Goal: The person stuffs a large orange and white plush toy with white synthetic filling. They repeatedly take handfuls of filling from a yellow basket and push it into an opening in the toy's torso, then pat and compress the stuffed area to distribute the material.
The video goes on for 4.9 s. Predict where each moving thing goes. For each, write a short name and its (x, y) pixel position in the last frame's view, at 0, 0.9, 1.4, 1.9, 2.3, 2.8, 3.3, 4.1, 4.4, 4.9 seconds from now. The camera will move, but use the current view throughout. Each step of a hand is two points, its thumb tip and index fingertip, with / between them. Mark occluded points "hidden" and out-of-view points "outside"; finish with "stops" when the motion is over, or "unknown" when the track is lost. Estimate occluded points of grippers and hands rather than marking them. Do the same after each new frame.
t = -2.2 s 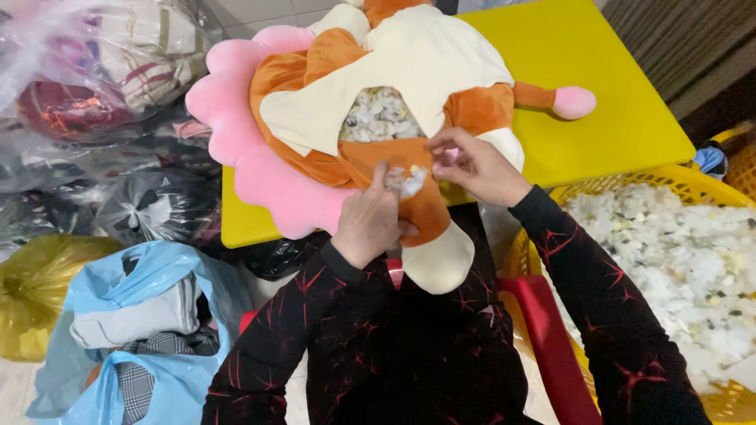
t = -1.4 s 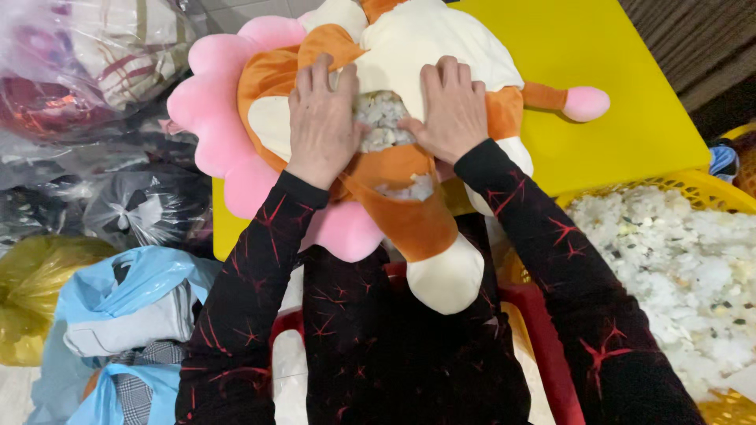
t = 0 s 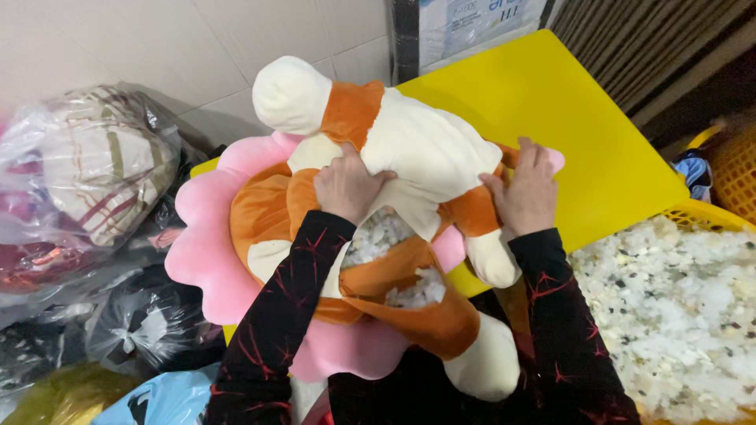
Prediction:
orange and white plush toy: (378, 207) (392, 196) (394, 199) (397, 188) (377, 200) (371, 201) (364, 208) (357, 206) (357, 196) (359, 214)
left hand: (392, 172)/(352, 154) (377, 166)/(371, 142) (402, 170)/(369, 126) (414, 152)/(401, 97) (392, 195)/(420, 139) (393, 177)/(412, 131) (398, 223)/(387, 179) (336, 213)/(329, 178) (338, 217)/(336, 216) (374, 185)/(365, 174)
right hand: (485, 171)/(518, 140) (426, 172)/(460, 143) (469, 152)/(485, 134) (446, 157)/(484, 105) (419, 212)/(423, 185) (416, 210)/(432, 177) (398, 188)/(408, 141) (368, 245)/(370, 220) (394, 181)/(394, 159) (405, 242)/(388, 219)

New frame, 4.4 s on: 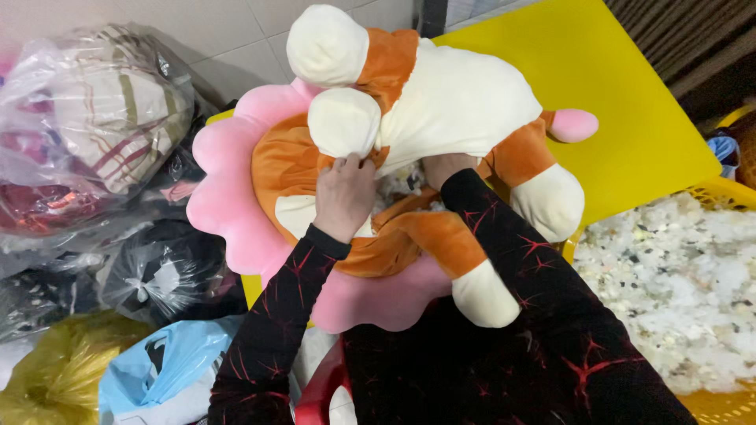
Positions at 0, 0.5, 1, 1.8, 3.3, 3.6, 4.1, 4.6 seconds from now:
orange and white plush toy: (387, 159) (395, 173) (411, 171) (421, 162) (409, 166) (406, 167) (410, 174) (412, 173)
left hand: (369, 178)/(367, 176) (412, 144)/(404, 132) (414, 174)/(411, 159) (431, 133)/(429, 123) (441, 153)/(429, 79) (454, 156)/(412, 83) (412, 160)/(402, 126) (400, 121)/(366, 92)
right hand: (425, 147)/(426, 126) (439, 205)/(422, 181) (515, 123)/(516, 122) (499, 111)/(531, 75) (468, 114)/(484, 97) (490, 91)/(516, 86) (438, 138)/(433, 131) (451, 156)/(448, 123)

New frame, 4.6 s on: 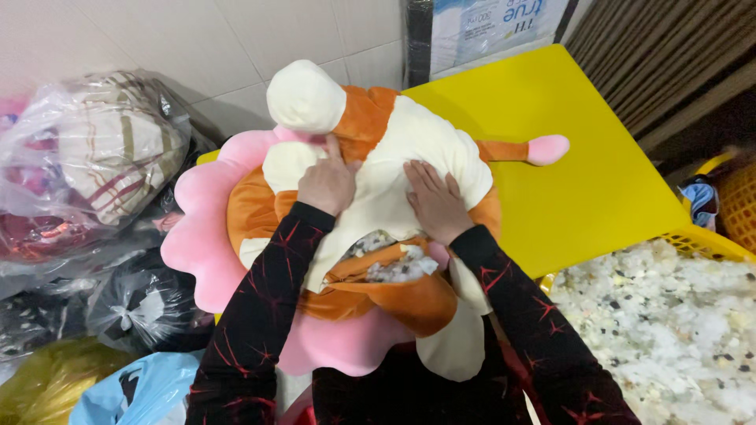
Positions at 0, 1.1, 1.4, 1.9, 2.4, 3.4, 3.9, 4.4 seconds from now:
orange and white plush toy: (372, 215) (369, 201) (370, 211) (362, 206) (362, 206) (362, 206) (362, 206) (343, 211)
handful of white filling: hidden hidden hidden hidden hidden (687, 328) (392, 235) (382, 236)
left hand: (360, 165)/(329, 136) (351, 109)/(342, 118) (391, 202)/(372, 153) (550, 323)/(556, 292) (630, 376)/(636, 355) (705, 294)/(708, 299) (391, 228)/(394, 203) (372, 262)/(379, 224)
right hand: (411, 198)/(408, 167) (390, 110)/(408, 80) (463, 172)/(482, 128) (647, 348)/(702, 317) (603, 241)/(656, 228) (656, 324)/(701, 307) (401, 264)/(393, 224) (403, 259)/(388, 221)

